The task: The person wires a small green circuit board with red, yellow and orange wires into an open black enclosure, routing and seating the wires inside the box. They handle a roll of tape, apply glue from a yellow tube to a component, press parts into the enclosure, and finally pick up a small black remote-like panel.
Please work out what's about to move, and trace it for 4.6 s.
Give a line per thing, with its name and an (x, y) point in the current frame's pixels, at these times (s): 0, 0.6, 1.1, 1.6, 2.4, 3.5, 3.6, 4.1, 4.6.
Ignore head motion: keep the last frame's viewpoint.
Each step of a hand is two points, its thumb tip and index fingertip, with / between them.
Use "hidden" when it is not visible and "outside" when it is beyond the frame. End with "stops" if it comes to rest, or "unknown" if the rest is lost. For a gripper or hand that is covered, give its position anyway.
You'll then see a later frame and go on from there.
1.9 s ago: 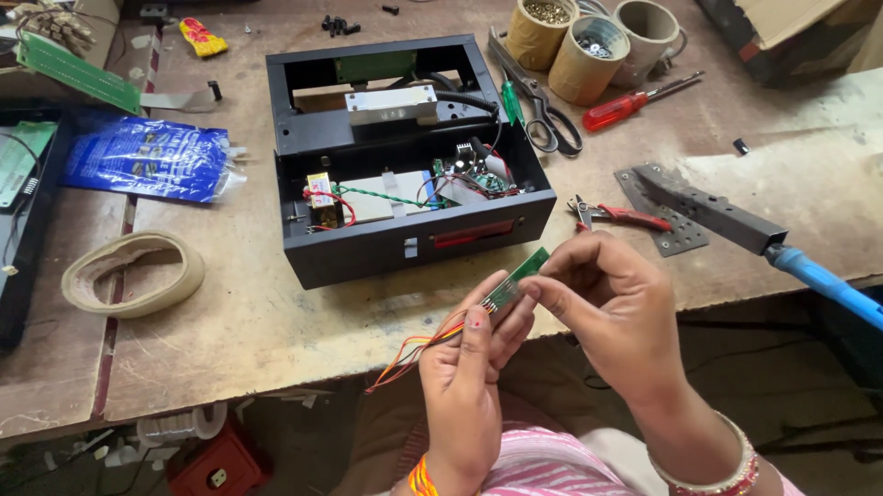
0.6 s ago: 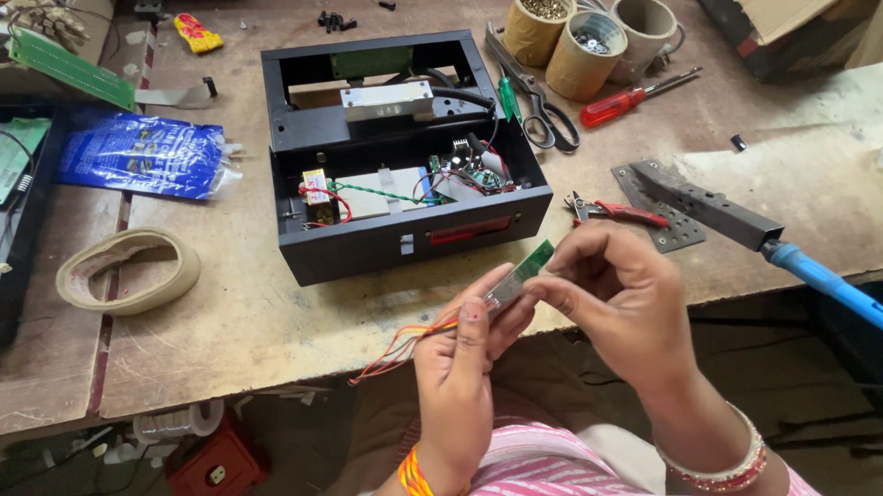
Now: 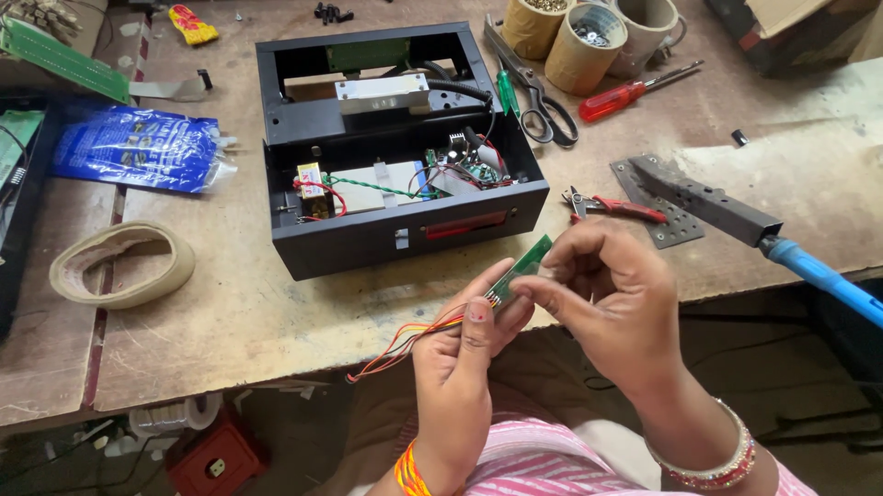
left hand: (479, 305)/(508, 268) (492, 311)/(517, 268) (492, 311)/(514, 265) (503, 318)/(516, 267) (497, 312)/(511, 277) (482, 292)/(503, 263) stops
right hand: (525, 284)/(553, 264) (527, 281)/(562, 260) (540, 275)/(565, 261) (533, 286)/(566, 265) (559, 277)/(576, 264) (548, 315)/(577, 278) (545, 315)/(573, 280) (531, 339)/(553, 316) (544, 305)/(563, 290)

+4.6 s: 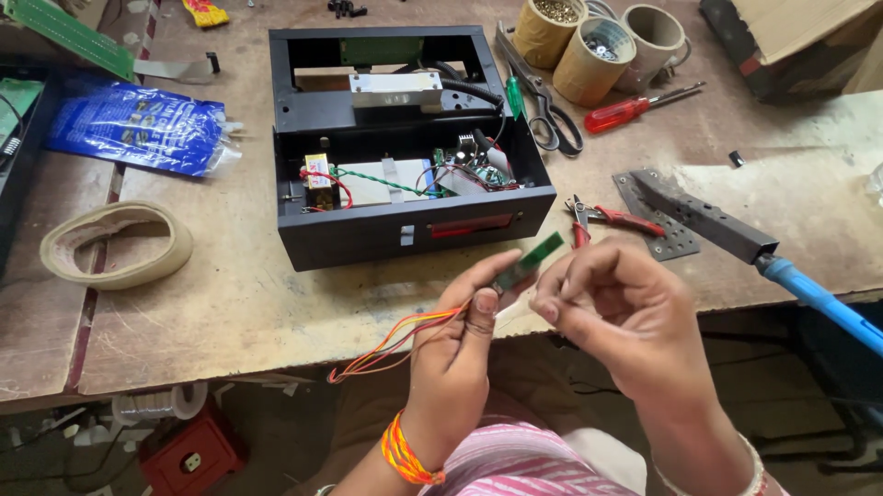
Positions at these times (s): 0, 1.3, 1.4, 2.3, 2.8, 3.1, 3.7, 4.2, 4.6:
small green circuit board with wires: (527, 263) (541, 267) (543, 266) (545, 287) (542, 294) (558, 281) (520, 295) (502, 302) (503, 304)
left hand: (491, 289)/(514, 255) (520, 308)/(530, 261) (518, 306)/(527, 261) (518, 318)/(532, 282) (516, 315)/(526, 279) (513, 312)/(522, 294) (496, 304)/(495, 311) (482, 292)/(494, 300) (497, 318)/(490, 302)
right hand: (554, 306)/(575, 291) (559, 284)/(584, 273) (558, 286)/(585, 276) (569, 279)/(585, 271) (576, 273)/(609, 233) (540, 291)/(559, 227) (529, 293)/(537, 278) (507, 317)/(514, 303) (518, 310)/(528, 295)

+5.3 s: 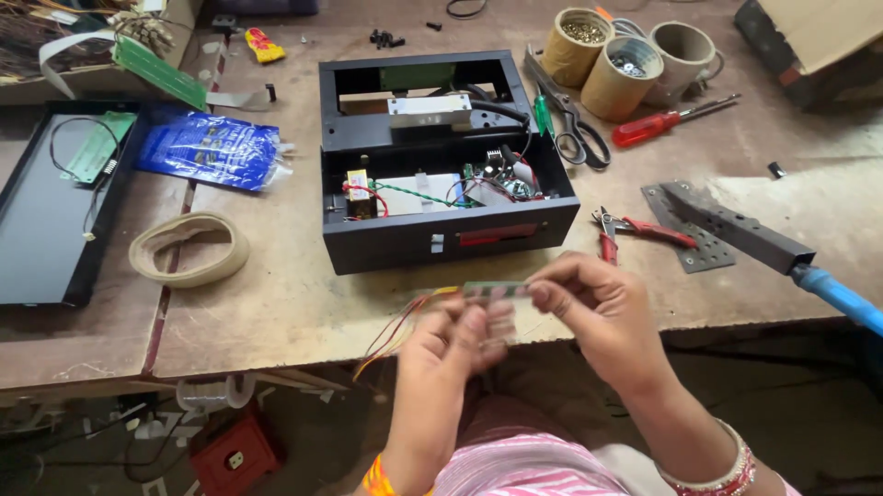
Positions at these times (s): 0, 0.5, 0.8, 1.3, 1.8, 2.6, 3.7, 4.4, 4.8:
small green circuit board with wires: (494, 291) (494, 320) (478, 301) (482, 256) (514, 239) (290, 265) (282, 312) (322, 388) (367, 318)
yellow glue tube: (263, 47) (263, 47) (263, 47) (263, 47) (253, 38) (252, 241) (261, 277) stops
left hand: (476, 327)/(491, 319) (481, 333)/(475, 312) (466, 305)/(462, 264) (404, 200)/(417, 184) (257, 61)/(253, 53) (290, 267)/(288, 262) (431, 252)/(429, 253) (428, 238)/(444, 250) (431, 283)/(440, 286)
right hand: (535, 294)/(532, 290) (510, 309)/(510, 295) (501, 309)/(481, 281) (517, 273)/(503, 280) (544, 253)/(531, 261) (555, 295)/(538, 287) (459, 253)/(452, 228) (445, 209)/(434, 205) (484, 144)/(474, 139)

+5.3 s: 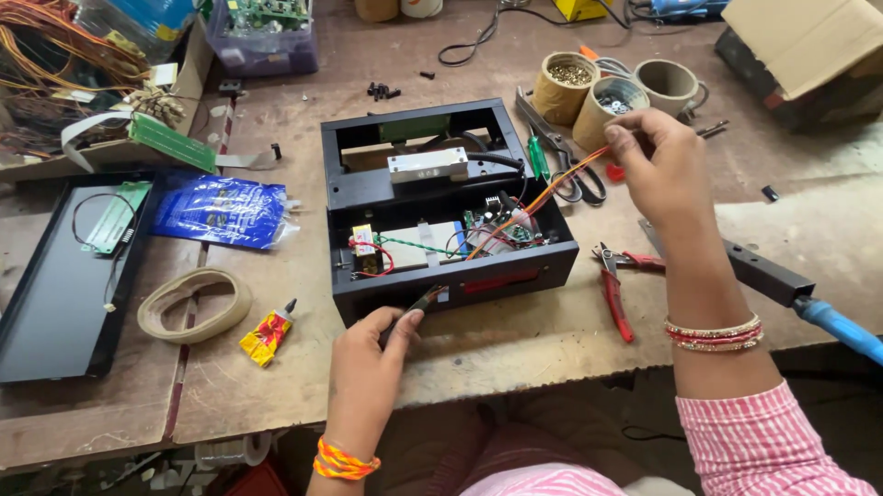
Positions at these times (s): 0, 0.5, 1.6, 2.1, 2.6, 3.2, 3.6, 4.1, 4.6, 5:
small green circuit board with wires: (417, 307) (385, 329) (403, 325) (396, 336) (402, 333) (401, 320) hidden hidden hidden hidden
left hand: (414, 317)/(412, 332) (369, 344)/(350, 342) (454, 237)/(444, 224) (455, 226)/(450, 216) (450, 226)/(455, 222) (438, 217)/(457, 204) (494, 228)/(487, 210) (482, 234)/(485, 227) (477, 240)/(481, 236) (480, 241)/(484, 238)
right hand: (606, 133)/(606, 133) (584, 190)/(574, 180) (476, 199)/(471, 189) (479, 217)/(449, 175) (475, 243)/(464, 223) (522, 206)/(508, 197) (514, 215)/(510, 203) (519, 229)/(505, 224) (522, 229)/(507, 225) (522, 234)/(519, 232)

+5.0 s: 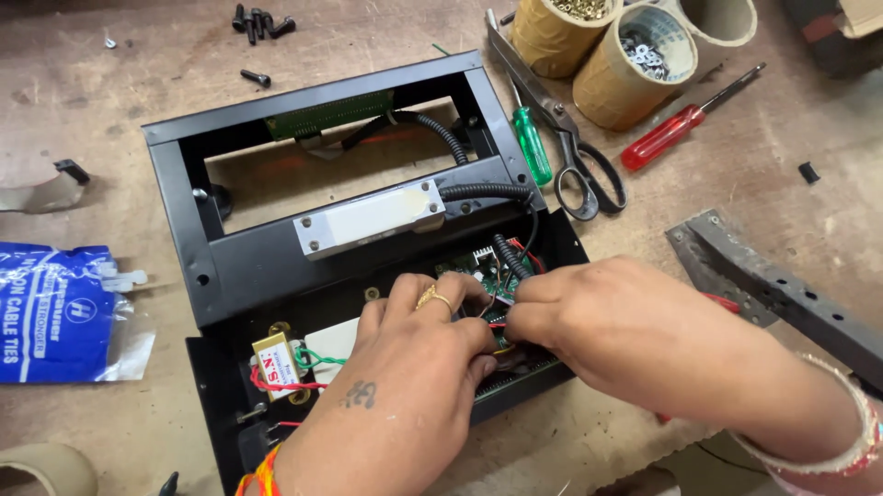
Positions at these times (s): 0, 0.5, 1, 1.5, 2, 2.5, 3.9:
small green circuit board with wires: hidden outside outside outside outside outside (441, 489)
open black metal enclosure: (382, 276) (382, 276) (382, 276) (382, 276) (456, 353) (503, 455) (484, 455)
left hand: (483, 369)/(487, 353) (491, 391)/(484, 367) (525, 480)/(508, 448) outside outside outside outside
right hand: (549, 344)/(544, 340) (555, 361)/(520, 357) (589, 383)/(529, 381) (602, 394)/(546, 385) (590, 469)/(595, 445) outside outside/(517, 466)

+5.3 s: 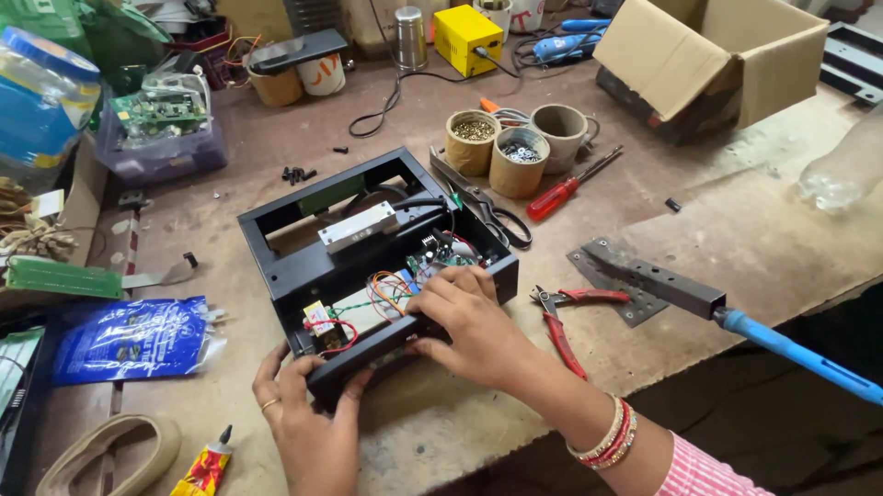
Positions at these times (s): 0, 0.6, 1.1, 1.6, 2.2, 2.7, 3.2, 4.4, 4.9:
small green circuit board with wires: (395, 357) (407, 413) (407, 413) (407, 413) (407, 413) (407, 413) hidden (399, 436) (364, 355)
yellow glue tube: (204, 471) (212, 469) (315, 459) (464, 472) (467, 476) (426, 395) (382, 397) (518, 368) (524, 352)
open black metal enclosure: (375, 273) (382, 291) stops
left hand: (367, 372)/(324, 361) (245, 469)/(191, 448) (328, 475)/(315, 450) (425, 495)/(418, 463) (413, 480)/(407, 493) (353, 433)/(362, 415) (324, 404)/(307, 373) (401, 456)/(391, 450) (328, 357)/(331, 359)
right hand: (414, 351)/(411, 310) (459, 412)/(459, 412) (421, 491)/(401, 446) (467, 464)/(449, 446) outside/(456, 466) (415, 405)/(421, 386) (388, 400)/(388, 388) (534, 374)/(524, 357) (392, 458)/(390, 381)

